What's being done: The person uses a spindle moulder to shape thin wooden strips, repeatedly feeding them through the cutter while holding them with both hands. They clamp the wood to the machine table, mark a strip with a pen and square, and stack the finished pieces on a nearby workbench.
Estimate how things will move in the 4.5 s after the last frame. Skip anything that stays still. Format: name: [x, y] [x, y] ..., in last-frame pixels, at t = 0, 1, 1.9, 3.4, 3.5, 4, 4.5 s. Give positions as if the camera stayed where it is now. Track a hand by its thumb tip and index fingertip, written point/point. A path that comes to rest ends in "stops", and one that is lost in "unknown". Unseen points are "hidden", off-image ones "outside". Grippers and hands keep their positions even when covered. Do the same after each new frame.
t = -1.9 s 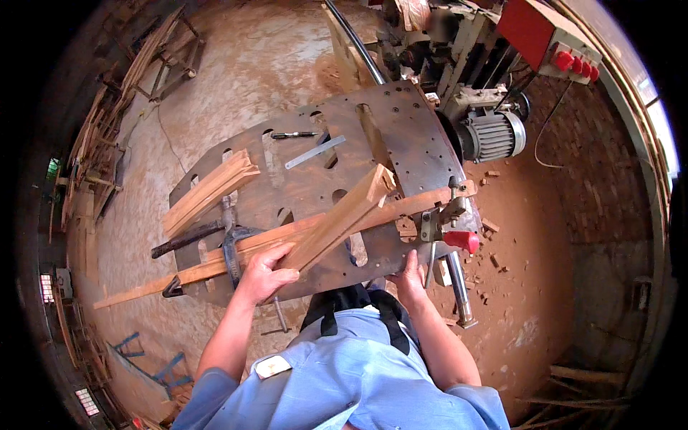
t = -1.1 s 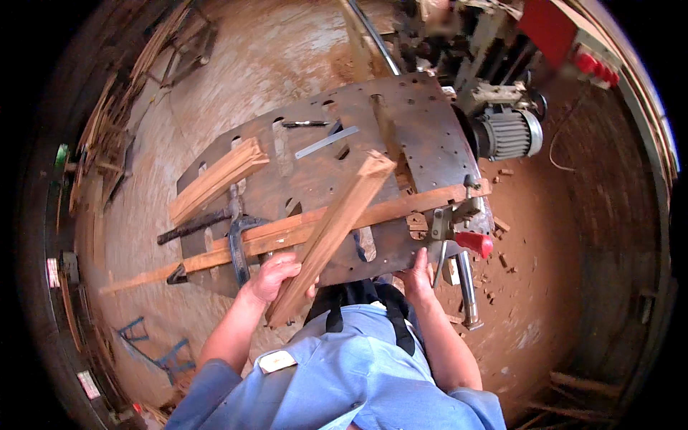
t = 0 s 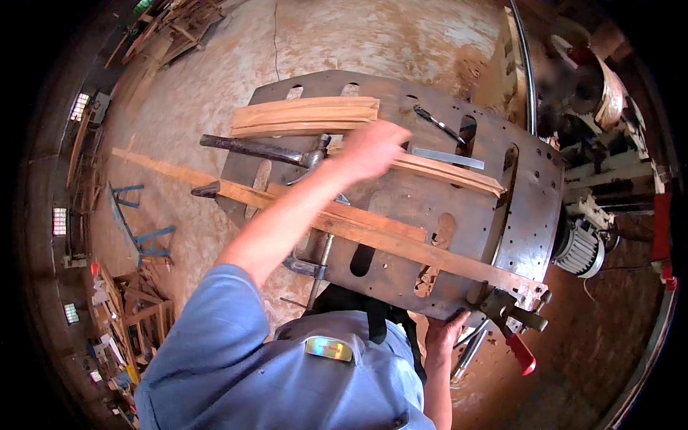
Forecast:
wooden strip: [304, 127] [460, 185] [497, 258] [486, 257] stops
left hand: [389, 146]/[396, 136] [392, 188]/[406, 162] [494, 267]/[494, 252] [476, 279]/[497, 254] [477, 278]/[497, 253] [485, 282]/[496, 246] [500, 266]/[490, 252]
right hand: [470, 312]/[462, 296] [460, 303]/[442, 293] [457, 307]/[444, 295] [460, 309]/[448, 301] stops

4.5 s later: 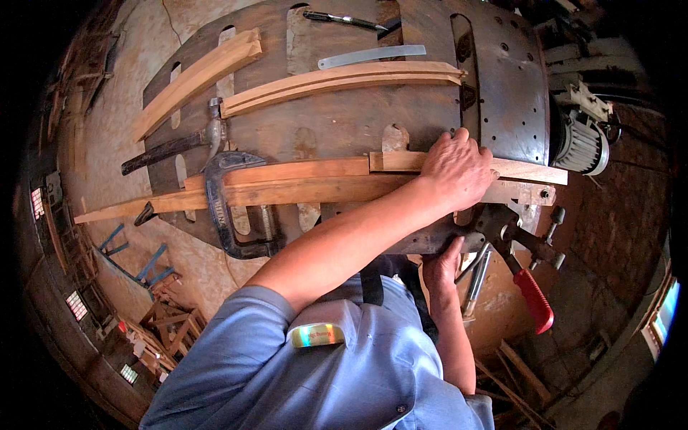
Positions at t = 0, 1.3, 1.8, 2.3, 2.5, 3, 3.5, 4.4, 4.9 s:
wooden strip: [470, 166] [471, 168] [469, 170] [465, 171] [461, 177] [465, 185] [468, 188] [489, 164] [490, 162]
left hand: [490, 177]/[473, 161] [490, 178]/[476, 164] [494, 182]/[480, 166] [491, 180]/[474, 167] [489, 188]/[471, 173] [490, 196]/[474, 179] [490, 196]/[475, 179] [483, 168]/[482, 149] [467, 152]/[470, 142]
right hand: [462, 235]/[445, 221] [462, 233]/[445, 217] [457, 234]/[437, 222] [398, 204]/[367, 196] [385, 199]/[355, 193] [359, 205]/[347, 199] [349, 211]/[341, 212] [423, 260]/[418, 256] [419, 257]/[410, 257]

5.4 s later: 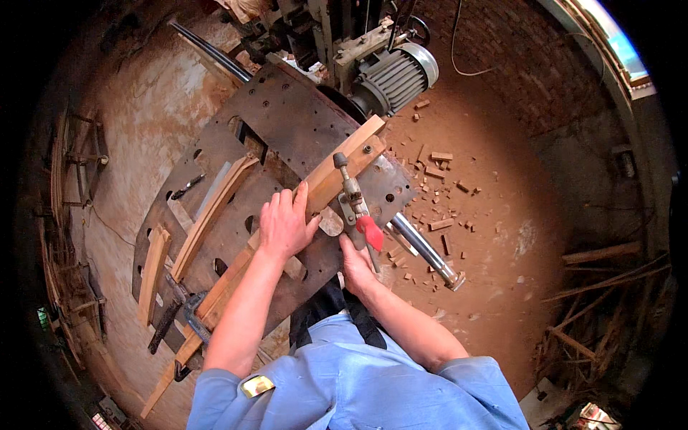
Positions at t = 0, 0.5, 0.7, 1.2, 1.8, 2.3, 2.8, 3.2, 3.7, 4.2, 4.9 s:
wooden strip: [317, 178] [313, 175] [312, 175] [304, 169] [216, 214] [211, 222] stops
wooden strip: [155, 275] [155, 275] [155, 275] [155, 275] [155, 275] [155, 275] [147, 285] [163, 307] [213, 282] [286, 179] [321, 198]
slotted metal sliding table: [263, 199] [260, 194] [258, 192] [252, 199] [241, 211] [227, 233] [229, 239] [232, 232] [248, 226] [246, 240] [245, 243]
left hand: [315, 220]/[302, 183] [312, 214]/[301, 180] [311, 211]/[300, 179] [307, 195]/[293, 168] [219, 225]/[206, 215] [155, 270]/[147, 265] [150, 295]/[140, 293] [151, 302]/[140, 288] [200, 290]/[186, 269] [320, 171]/[298, 149] [343, 182]/[332, 180]
right hand: [344, 232]/[337, 229] [337, 229]/[330, 224] [336, 227]/[328, 222] [336, 214]/[324, 213] [339, 214]/[331, 216] [348, 208]/[338, 204] [348, 204]/[335, 200] [345, 203]/[332, 200] [346, 225]/[334, 226] [360, 242]/[351, 244] [367, 243]/[356, 246]

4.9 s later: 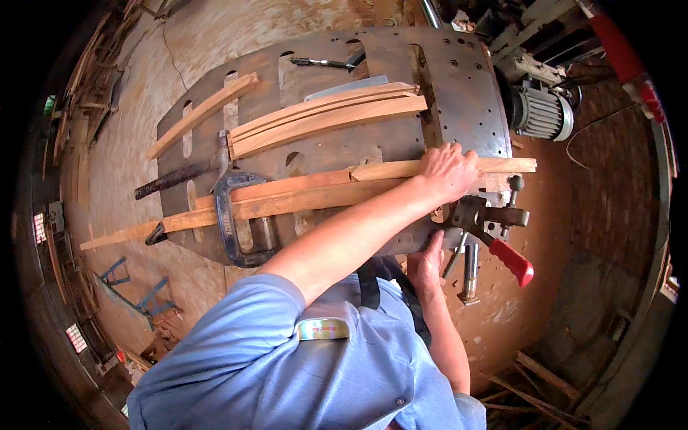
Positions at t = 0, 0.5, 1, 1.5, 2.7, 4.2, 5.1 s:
wooden strip: [445, 167] [453, 164] [457, 156] [463, 159] [450, 142] [332, 206] [332, 206]
wooden strip: [201, 113] [201, 113] [201, 113] [201, 113] [201, 113] [154, 112] [437, 296]
slotted metal sliding table: [339, 147] [364, 142] [369, 133] [366, 126] [339, 113] [340, 116] [355, 147]
left hand: [475, 171]/[464, 160] [456, 164]/[461, 152] [435, 186]/[453, 148] [433, 174]/[452, 140] [456, 143]/[447, 123] [154, 125]/[144, 112] [362, 274]/[393, 300]
right hand: [445, 230]/[427, 222] [424, 227]/[413, 223] [427, 217]/[415, 210] [420, 205]/[411, 200] [435, 192]/[421, 182] [445, 194]/[430, 184] [432, 243]/[420, 229]

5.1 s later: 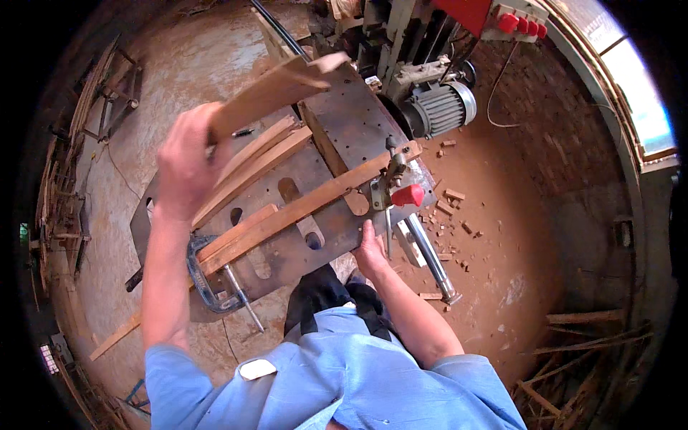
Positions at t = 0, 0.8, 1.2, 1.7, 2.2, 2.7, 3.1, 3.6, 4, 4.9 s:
wooden strip: [256, 102] [367, 193] [368, 195] [365, 188] [367, 184] [366, 181] [359, 177] [328, 162] [251, 182] [246, 169]
slotted metal sliding table: [288, 188] [297, 215] [297, 215] [296, 205] [299, 200] [296, 191] [291, 191] [280, 195] [276, 195] [294, 190]
left hand: [225, 136]/[221, 103] [403, 185]/[392, 171] [386, 185]/[387, 182] [375, 218]/[372, 183] [369, 209]/[370, 177] [366, 201]/[367, 172] [373, 186]/[356, 163] [343, 169]/[333, 151] [255, 199]/[245, 176] [228, 200]/[220, 171]
right hand: [369, 219]/[359, 221] [396, 248]/[383, 248] [389, 253]/[378, 256] [382, 248]/[363, 250] [373, 241]/[367, 237] [369, 232]/[360, 230] [374, 224]/[362, 222] [375, 222]/[362, 220] [375, 223]/[363, 223] [368, 224]/[359, 224]

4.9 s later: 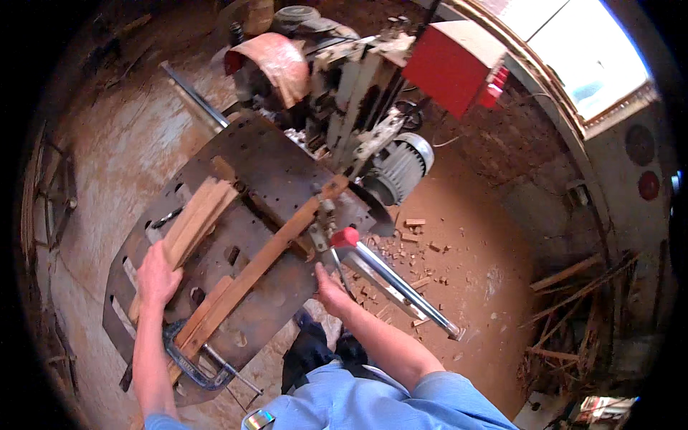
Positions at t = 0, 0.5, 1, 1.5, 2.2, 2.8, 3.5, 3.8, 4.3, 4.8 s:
wooden strip: [191, 239] [170, 336] [194, 391] [207, 383] outside outside hidden hidden hidden hidden
wooden strip: [177, 231] [144, 340] [178, 400] [195, 401] outside hidden hidden hidden hidden hidden
wooden strip: [185, 235] [152, 332] [181, 391] [198, 381] outside outside hidden hidden hidden hidden
slotted metal sliding table: [237, 247] [231, 248] [222, 252] stops
left hand: [175, 270]/[161, 241] [175, 374]/[139, 354] [207, 408]/[175, 404] [239, 413]/[196, 410] outside outside unknown
right hand: [316, 264]/[309, 267] [307, 267]/[302, 267] [387, 319]/[391, 326] [453, 86]/[449, 84] [340, 222]/[326, 186] outside unknown

